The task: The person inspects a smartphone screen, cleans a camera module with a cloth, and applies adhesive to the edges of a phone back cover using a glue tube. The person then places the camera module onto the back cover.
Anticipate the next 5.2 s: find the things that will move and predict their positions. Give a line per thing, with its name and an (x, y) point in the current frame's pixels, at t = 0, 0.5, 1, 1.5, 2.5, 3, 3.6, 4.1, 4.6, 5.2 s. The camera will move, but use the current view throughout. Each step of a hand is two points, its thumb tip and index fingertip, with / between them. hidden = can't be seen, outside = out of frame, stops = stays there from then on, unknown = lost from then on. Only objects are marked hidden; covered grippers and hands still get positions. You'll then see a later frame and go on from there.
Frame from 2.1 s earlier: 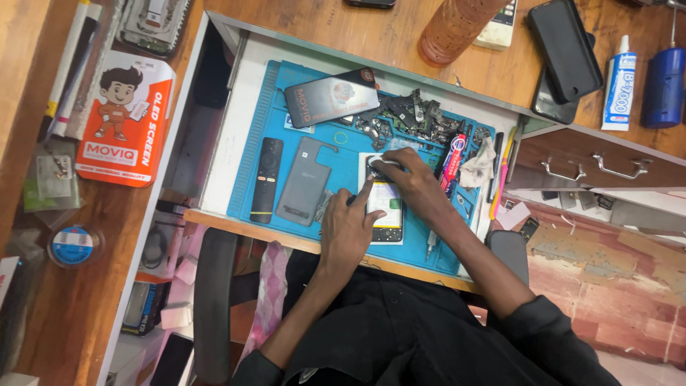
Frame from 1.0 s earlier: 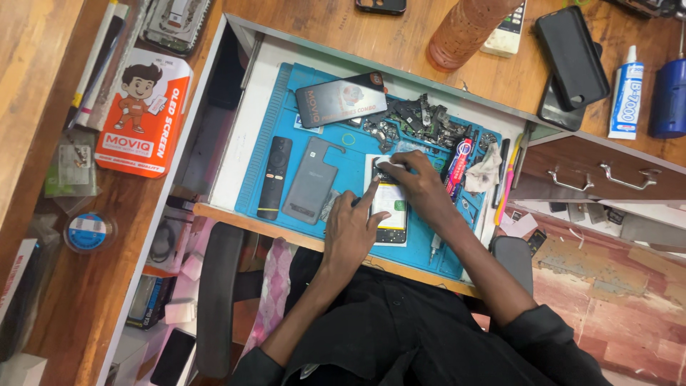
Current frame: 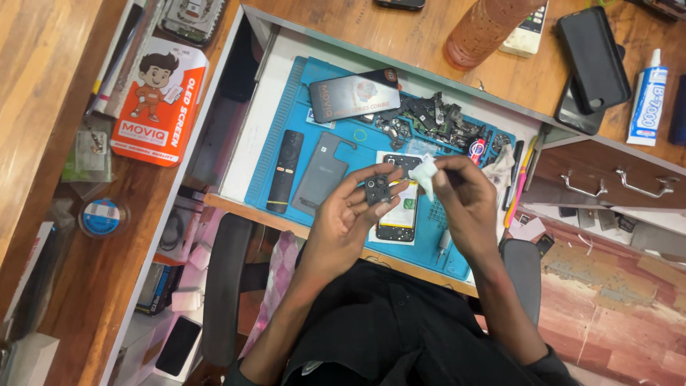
small white cloth: (424, 175) (428, 205) (436, 213) (415, 207) (406, 206) (416, 206) (414, 201) (419, 201) (398, 192) (409, 177)
black camera module cover: (376, 190) (409, 209) (405, 216) (396, 207) (381, 197) (390, 202) (391, 200) (398, 206) (387, 194) (391, 185)
left hand: (388, 203)/(390, 166) (415, 228)/(414, 167) (397, 220)/(415, 177) (394, 216)/(401, 174) (387, 211)/(380, 167) (390, 210)/(389, 172) (388, 208)/(392, 172) (394, 207)/(401, 176) (391, 206)/(386, 167) (388, 185)/(389, 151)
right hand: (435, 171)/(430, 164) (433, 211)/(441, 192) (426, 213)/(434, 195) (416, 211)/(420, 194) (411, 212)/(404, 186) (415, 210)/(413, 185) (417, 207)/(416, 188) (417, 207)/(418, 184) (411, 205)/(405, 184) (396, 171)/(394, 152)

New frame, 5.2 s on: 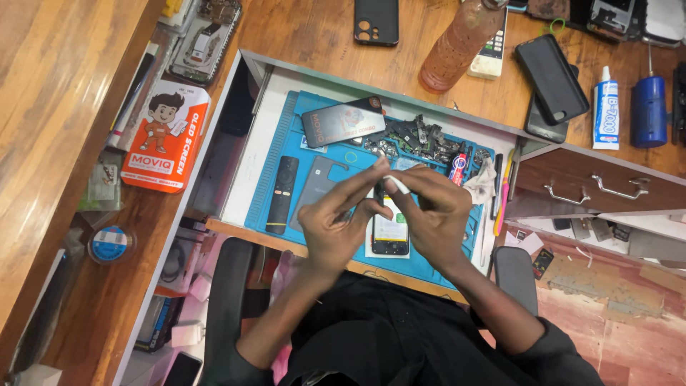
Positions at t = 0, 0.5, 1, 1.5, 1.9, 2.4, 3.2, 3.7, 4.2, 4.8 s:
small white cloth: (396, 184) (407, 173) (566, 145) (633, 95) outside (457, 191) (477, 199) (466, 209) (465, 203) (457, 196)
black camera module cover: (379, 193) (388, 185) (411, 183) (428, 175) (400, 187) (436, 177) (452, 194) (448, 189) (443, 190) (441, 193)
left hand: (377, 194)/(374, 162) (391, 195)/(383, 158) (398, 205)/(409, 146) (418, 204)/(425, 147) (403, 203)/(407, 171) (434, 194)/(445, 160) (448, 214)/(459, 171) (446, 211)/(452, 166) (445, 210)/(449, 166) (444, 215)/(447, 177)
right hand: (383, 181)/(379, 163) (391, 165)/(387, 153) (582, 151)/(562, 145) unknown

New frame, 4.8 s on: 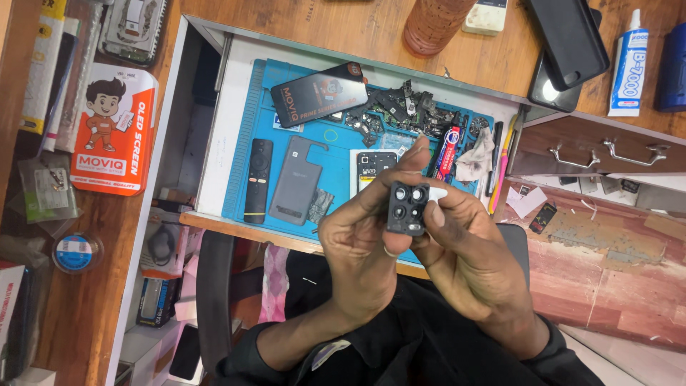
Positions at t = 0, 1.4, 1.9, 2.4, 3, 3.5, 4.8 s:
small white cloth: (436, 195) (511, 179) hidden hidden hidden hidden hidden
black camera module cover: (407, 208) (413, 204) (345, 195) (371, 172) (374, 163) (373, 162) (376, 170)
black and red glue tube: (446, 152) (446, 152) (446, 152) (446, 152) (446, 152) (446, 152) (449, 179)
left hand: (407, 242)/(419, 182) (402, 242)/(410, 175) (358, 205)/(339, 176) (380, 187)/(368, 160) (379, 177)/(372, 149) (369, 172)/(367, 152) (319, 192)/(287, 154)
right hand: (436, 207)/(402, 188) (535, 182)/(525, 164) unknown

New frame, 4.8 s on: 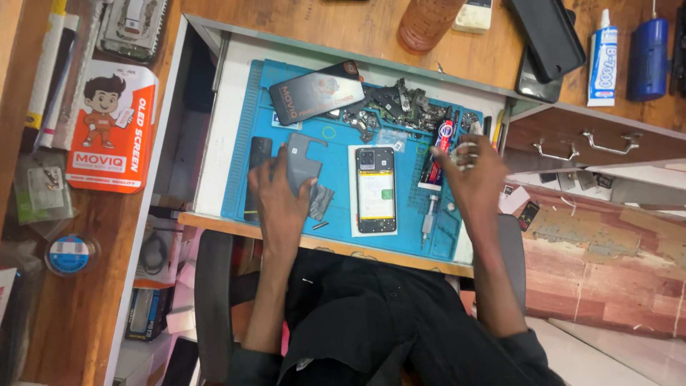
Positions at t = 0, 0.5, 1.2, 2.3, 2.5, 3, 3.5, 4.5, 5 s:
gray phone back cover: (301, 172) (292, 167) (282, 186) (331, 192) (356, 202) (364, 207) (363, 217) (371, 218) (370, 219)
black and red glue tube: (437, 155) (469, 137) (355, 207) (514, 162) (520, 130) (468, 211) (431, 252) (443, 248) (445, 245)
small black glue cap: (450, 113) (469, 103) (318, 190) (285, 182) (276, 180) stops
left hand: (314, 183)/(282, 146) (304, 160)/(284, 133) (325, 179)/(318, 177) (339, 172)/(310, 112) (323, 168)/(348, 115) (294, 168)/(359, 112) (290, 171)/(368, 109) (302, 175)/(373, 110) (300, 180)/(368, 108)
right hand: (432, 145)/(458, 134) (459, 136)/(466, 111) (366, 210)/(352, 177) (526, 174)/(499, 156) (550, 161)/(530, 139) (512, 203)/(456, 168) (474, 243)/(415, 175) (474, 244)/(419, 181) (484, 240)/(429, 177)

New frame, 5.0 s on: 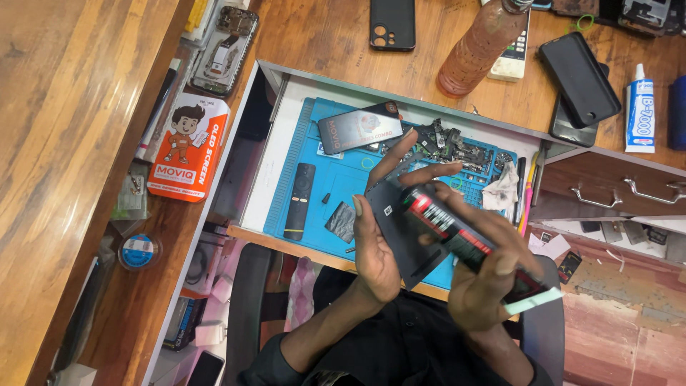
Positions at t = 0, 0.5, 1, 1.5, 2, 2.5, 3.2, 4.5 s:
gray phone back cover: (406, 234) (408, 236) (407, 234) (410, 234) (409, 234) (411, 233) (406, 242) (391, 259)
black and red glue tube: (472, 246) (471, 252) (478, 242) (488, 234) (493, 236) (492, 237) (495, 250) (537, 234)
left hand: (348, 198)/(407, 144) (350, 200)/(409, 144) (344, 201)/(405, 143) (349, 204)/(408, 143) (350, 204)/(408, 144) (348, 206)/(408, 148) (352, 192)/(418, 145) (377, 179)/(443, 183)
right hand: (508, 259)/(458, 205) (511, 263)/(463, 209) (527, 255)/(474, 201) (536, 253)/(482, 196) (537, 258)/(487, 198) (541, 260)/(486, 200) (547, 274)/(486, 216) (590, 253)/(533, 199)

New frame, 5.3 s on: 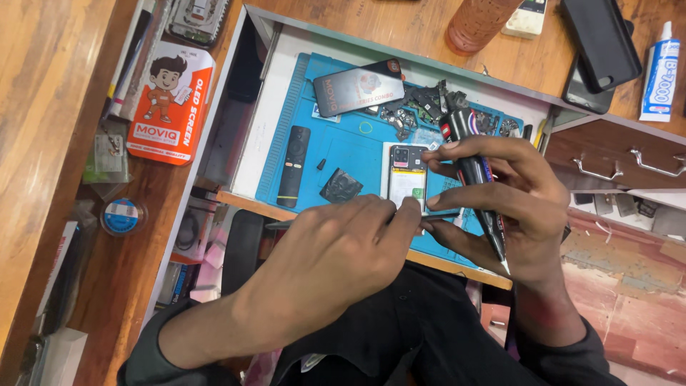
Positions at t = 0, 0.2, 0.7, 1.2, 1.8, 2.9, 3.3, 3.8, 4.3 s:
gray phone back cover: (434, 214) (432, 221) (428, 228) (434, 222) (430, 215) (401, 238) (404, 248) (401, 253) (400, 257)
black and red glue tube: (478, 182) (473, 186) (471, 194) (468, 192) (479, 186) (616, 213) (534, 235) (515, 248) (515, 251)
left hand: (373, 242)/(399, 207) (386, 238)/(406, 199) (386, 248)/(404, 220) (393, 246)/(411, 215) (390, 241)/(414, 198) (392, 193)/(415, 177) (398, 217)/(410, 175) stops
right hand: (422, 226)/(436, 198) (423, 228)/(436, 207) (424, 225)/(436, 212) (423, 225)/(436, 207) (431, 221)/(444, 198) outside/(640, 190) (557, 275)/(527, 210) (508, 279)/(502, 210) (509, 280)/(498, 208)

